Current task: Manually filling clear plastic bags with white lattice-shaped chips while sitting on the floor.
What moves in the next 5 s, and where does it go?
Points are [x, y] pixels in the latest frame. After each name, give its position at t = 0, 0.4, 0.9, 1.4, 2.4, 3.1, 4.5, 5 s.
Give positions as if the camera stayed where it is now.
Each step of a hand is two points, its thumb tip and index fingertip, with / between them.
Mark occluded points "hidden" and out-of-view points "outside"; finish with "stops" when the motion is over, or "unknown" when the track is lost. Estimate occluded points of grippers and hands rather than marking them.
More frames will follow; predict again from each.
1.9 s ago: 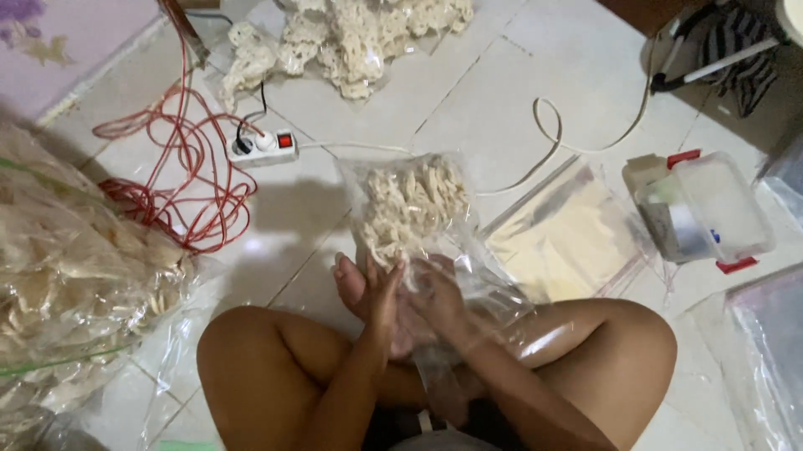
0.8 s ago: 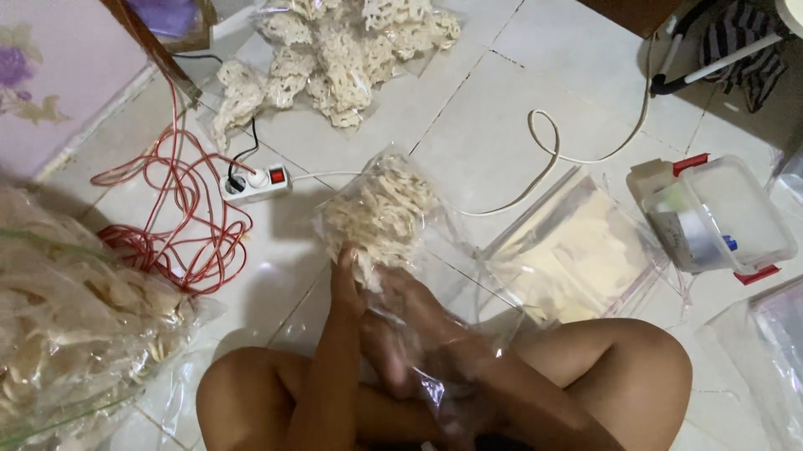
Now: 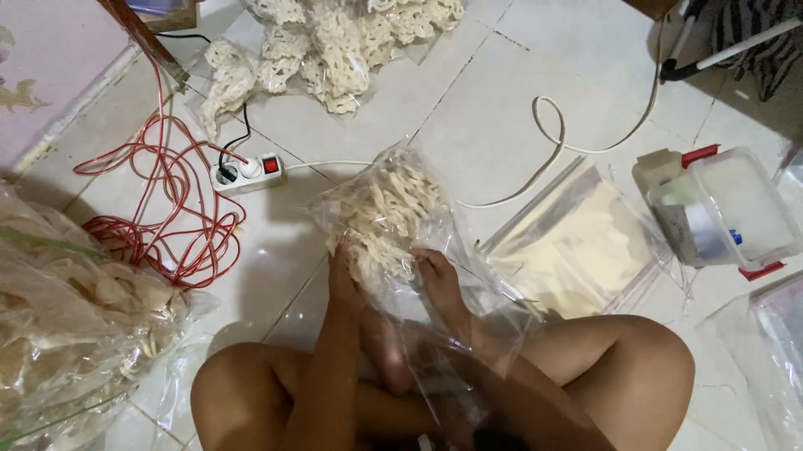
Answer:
large clear plastic bag of chips: [395, 244] [401, 245] [397, 239] [401, 242] [401, 242] [395, 229] [402, 231] [428, 241]
left hand: [345, 229]/[340, 237] [355, 237]/[342, 245] [355, 230]/[338, 240] [356, 223]/[341, 235] [360, 236]/[366, 242] [366, 239]/[358, 251] [353, 258]/[366, 258] [406, 265]/[396, 274]
right hand: [421, 258]/[411, 250] [403, 232]/[394, 231] [400, 233]/[397, 231] [409, 250]/[412, 246] [412, 274]/[411, 251] [374, 278]/[380, 276] [419, 234]/[420, 231] [457, 244]/[452, 240]

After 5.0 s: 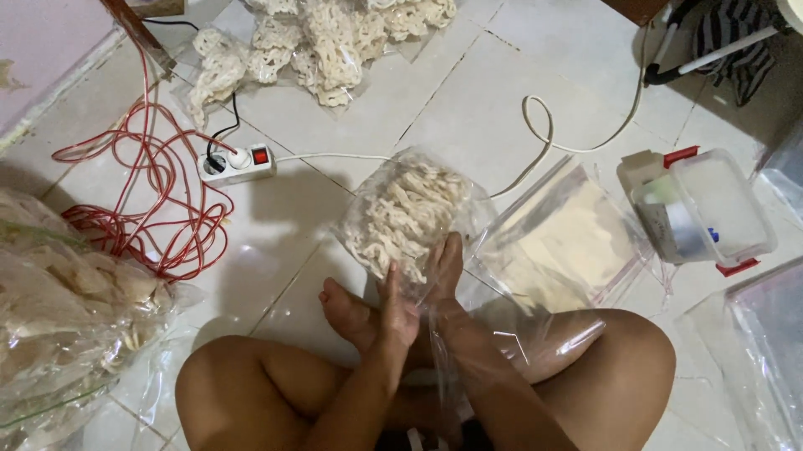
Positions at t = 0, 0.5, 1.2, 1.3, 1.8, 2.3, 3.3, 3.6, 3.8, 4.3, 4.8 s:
large clear plastic bag of chips: [412, 238] [394, 237] [386, 239] [387, 235] [371, 225] [371, 213] [385, 226] [388, 224] [387, 227] [388, 228] [388, 235]
left hand: [390, 261]/[379, 271] [369, 257]/[369, 262] [351, 254]/[349, 263] [354, 244]/[346, 261] [318, 216]/[305, 218] [314, 145]/[286, 143] [355, 167]/[342, 180] [355, 166]/[346, 181] [354, 167]/[347, 174] [353, 159]/[347, 171] [371, 172]/[363, 178]
right hand: [441, 241]/[436, 238] [403, 282]/[407, 257] [375, 277]/[385, 275] [373, 275]/[381, 268] [436, 336]/[409, 301] [373, 248]/[377, 222] [409, 228]/[403, 227] [404, 230]/[407, 236] [404, 241]/[403, 239] [393, 250]/[394, 247] [408, 245]/[422, 240]

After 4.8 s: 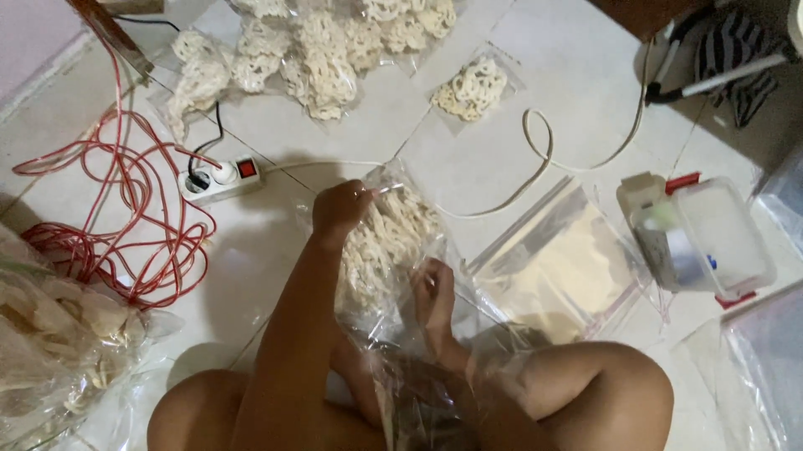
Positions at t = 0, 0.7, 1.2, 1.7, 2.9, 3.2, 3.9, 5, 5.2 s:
large clear plastic bag of chips: [389, 261] [377, 265] [379, 259] [371, 259] [364, 251] [370, 240] [368, 242] outside outside
left hand: [372, 193]/[363, 197] [366, 197]/[350, 201] [361, 217]/[319, 179] [346, 250]/[312, 261] [324, 227]/[266, 214] [406, 182]/[398, 152] [435, 238]/[433, 200] [366, 417]/[372, 391] outside
right hand: [410, 273]/[426, 267] [376, 335]/[393, 315] [366, 322]/[369, 298] [357, 293]/[346, 283] [393, 268]/[403, 272] [420, 230]/[413, 232] [397, 254]/[411, 245] [519, 328]/[502, 307] [529, 438]/[515, 400]

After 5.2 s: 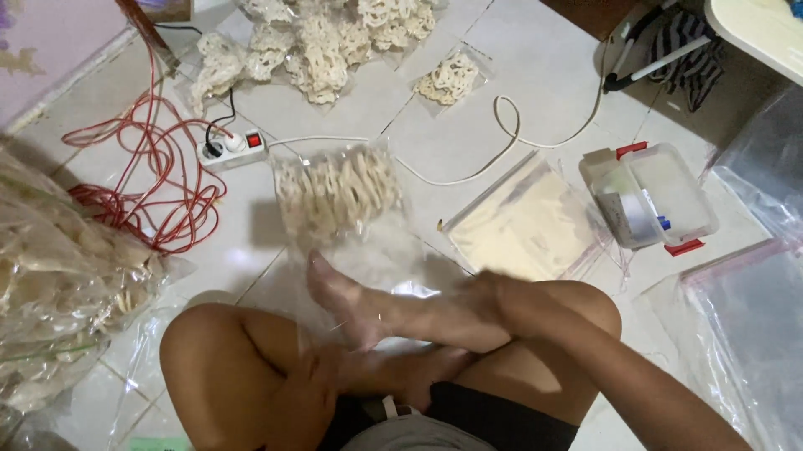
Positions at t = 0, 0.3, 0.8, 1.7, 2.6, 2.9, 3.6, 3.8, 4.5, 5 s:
large clear plastic bag of chips: [344, 225] [344, 225] [334, 178] [359, 215] [359, 215] [359, 215] [359, 215] [359, 215] [360, 217] [359, 210]
bunch of small chip packets: [319, 68] [319, 68] [319, 68] [319, 68] [434, 214] [429, 260] [458, 365] [462, 374] [583, 303] [525, 358]
left hand: [331, 362]/[322, 348] [276, 239]/[243, 239] [314, 196]/[303, 204] [302, 178]/[283, 174] [390, 219]/[376, 216] [404, 260]/[393, 221] [447, 395]/[444, 306] [461, 401]/[452, 315] [417, 346]/[416, 324] [409, 308]/[411, 296]
right hand: [471, 303]/[463, 281] [434, 237]/[438, 189] [378, 200]/[383, 155] [340, 73]/[364, 69] [463, 267]/[461, 260] [462, 316]/[456, 293] [503, 383]/[484, 267] [501, 402]/[472, 316] [624, 343]/[595, 329] [542, 386]/[571, 361]

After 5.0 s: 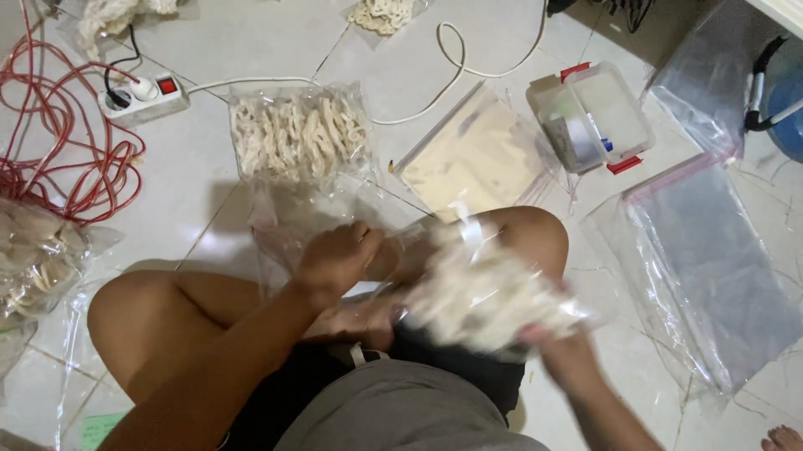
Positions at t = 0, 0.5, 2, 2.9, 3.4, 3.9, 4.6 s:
large clear plastic bag of chips: [307, 169] [304, 151] [325, 124] [314, 144] [312, 146] [312, 146] [296, 165]
bunch of small chip packets: [487, 294] [402, 249] [361, 162] [366, 145] [360, 153] [363, 142] [362, 162]
left hand: [369, 261]/[370, 249] [375, 178]/[366, 189] [326, 174]/[317, 192] [358, 207]/[328, 194] [334, 183]/[333, 189] [332, 200]/[337, 199] [325, 208]/[311, 196]
right hand: [503, 316]/[529, 291] [425, 280]/[449, 245] [377, 193]/[397, 155] [381, 168]/[410, 138] [390, 194]/[400, 193] [417, 160]/[409, 167] [395, 182]/[415, 168]

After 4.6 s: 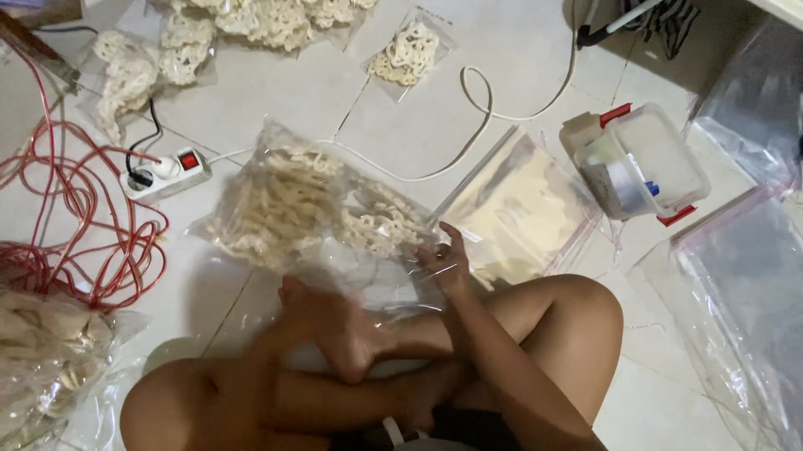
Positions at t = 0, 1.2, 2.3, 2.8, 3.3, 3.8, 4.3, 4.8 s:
large clear plastic bag of chips: [311, 219] [318, 219] [328, 226] [310, 204] [316, 211] [304, 200] [290, 172] [290, 172]
bunch of small chip packets: [380, 219] [369, 229] [411, 235] [403, 204] [402, 212] [372, 190] [345, 160] [345, 160]
small clear packet of lattice chips: [281, 25] [281, 25] [281, 25] [281, 25] [281, 25] [281, 25] [281, 25] [316, 75]
left hand: [345, 279]/[329, 263] [289, 167]/[258, 152] [305, 190]/[274, 151] [380, 197]/[379, 160] [407, 221]/[403, 179] [404, 225]/[414, 189] [335, 244]/[326, 212] [320, 223]/[310, 191]
right hand: [418, 247]/[438, 229] [360, 235]/[342, 230] [451, 269]/[439, 247] [400, 247]/[422, 218] [400, 234]/[415, 201] [475, 219]/[463, 224] [311, 66]/[313, 66] [375, 119]/[362, 107]

